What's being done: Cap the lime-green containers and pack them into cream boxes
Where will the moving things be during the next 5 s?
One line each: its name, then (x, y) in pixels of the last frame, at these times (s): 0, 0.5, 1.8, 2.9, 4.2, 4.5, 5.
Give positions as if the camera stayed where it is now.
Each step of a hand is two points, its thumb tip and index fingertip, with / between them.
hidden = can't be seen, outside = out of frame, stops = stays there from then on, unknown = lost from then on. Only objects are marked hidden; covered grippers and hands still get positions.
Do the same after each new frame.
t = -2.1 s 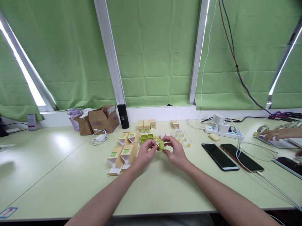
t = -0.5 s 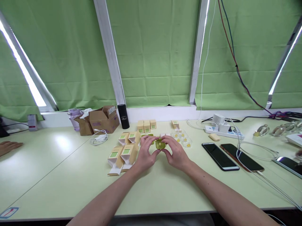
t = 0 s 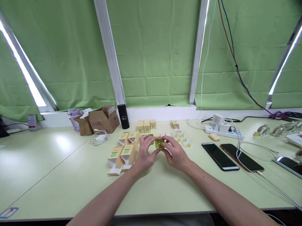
lime-green plastic cap: (160, 144) (160, 144) (160, 143) (159, 146) (154, 140) (153, 140) (151, 138)
left hand: (158, 149)/(159, 140) (158, 149)/(159, 140) (158, 148)/(158, 138) (156, 149)/(161, 142) (156, 146)/(151, 136) (156, 146)/(151, 136) (155, 143)/(149, 135)
right hand: (164, 148)/(159, 146) (165, 148)/(158, 147) (164, 147)/(160, 144) (163, 141)/(163, 148) (167, 146)/(163, 141) (166, 144)/(163, 143) (164, 136)/(163, 138)

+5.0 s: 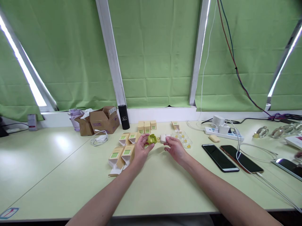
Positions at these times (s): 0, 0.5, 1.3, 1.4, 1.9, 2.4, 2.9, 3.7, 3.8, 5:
lime-green plastic cap: (152, 139) (153, 140) (155, 142) (155, 142) (156, 143) (156, 144) (157, 145) stops
left hand: (156, 144)/(150, 136) (156, 145)/(151, 136) (157, 147)/(153, 138) (157, 147)/(153, 138) (157, 149)/(155, 139) (157, 149)/(157, 140) (157, 150)/(158, 141) (158, 150)/(158, 142) (158, 150)/(158, 141) (159, 149)/(160, 137)
right hand: (165, 136)/(164, 139) (165, 142)/(164, 140) (165, 141)/(164, 139) (164, 141)/(164, 137) (161, 143)/(161, 141) stops

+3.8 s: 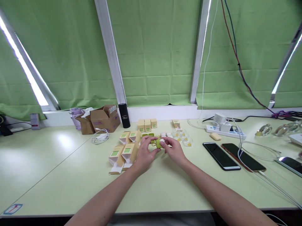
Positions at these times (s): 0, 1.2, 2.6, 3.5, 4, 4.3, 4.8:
right hand: (160, 142)/(159, 139) (160, 141)/(161, 140) (159, 148)/(156, 143) stops

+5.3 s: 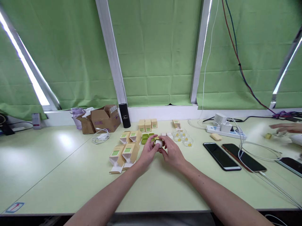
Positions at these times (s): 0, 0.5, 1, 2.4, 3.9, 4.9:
lime-green plastic cap: (157, 139) (157, 140) (158, 141) (160, 143) (151, 135) (150, 135)
small white inner container: (159, 143) (161, 140) (162, 139) hidden (155, 137) (154, 137)
clear plastic cover with yellow sticker: (189, 144) (189, 144) (189, 144) (189, 144) hidden (162, 149)
left hand: (160, 143)/(158, 136) (156, 140)/(156, 137) (156, 146)/(157, 137) (160, 148)/(161, 138) (151, 135)/(155, 139) (150, 136)/(154, 139)
right hand: (161, 148)/(158, 139) (161, 146)/(161, 138) (161, 143)/(163, 137) (165, 137)/(164, 144) (184, 139)/(189, 140) (165, 152)/(164, 146)

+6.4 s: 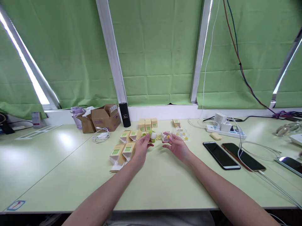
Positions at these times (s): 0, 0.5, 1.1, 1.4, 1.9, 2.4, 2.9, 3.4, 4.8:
lime-green plastic cap: (150, 134) (152, 135) (153, 136) (154, 136) (155, 137) (157, 138) (159, 140) stops
small white inner container: (153, 136) (156, 137) (157, 139) (158, 139) (159, 140) (159, 141) hidden hidden hidden
clear plastic cover with yellow sticker: (166, 137) (164, 141) (162, 141) (162, 141) (161, 142) stops
left hand: (150, 134)/(153, 138) (152, 135)/(155, 138) (155, 137)/(157, 140) (156, 137)/(157, 140) (156, 137)/(156, 141) (159, 139)/(158, 142) (161, 141)/(160, 139) (160, 141)/(158, 138) (160, 143)/(158, 139)
right hand: (168, 137)/(166, 135) (162, 145)/(165, 136) (161, 142)/(162, 139) (161, 142)/(162, 139) (161, 143)/(162, 140) (160, 144)/(161, 140) (158, 147)/(160, 140) (159, 145)/(161, 138) (160, 143)/(162, 138)

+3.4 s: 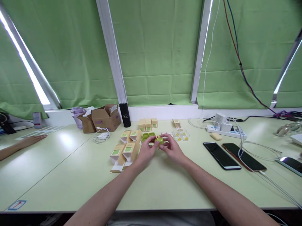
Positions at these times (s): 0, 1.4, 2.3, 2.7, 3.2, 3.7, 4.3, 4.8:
small white inner container: hidden hidden (161, 141) (163, 140) (166, 138) (167, 137) (165, 140) hidden
clear plastic cover with yellow sticker: (160, 144) (160, 143) (161, 143) (163, 141) (166, 140) (167, 138) (165, 140) (164, 141)
right hand: (159, 146)/(161, 138) (161, 143)/(162, 138) (162, 140)/(162, 135) (167, 136)/(165, 134) (168, 135)/(167, 135) (169, 136)/(169, 135) (167, 136)/(167, 135) (163, 141)/(166, 134)

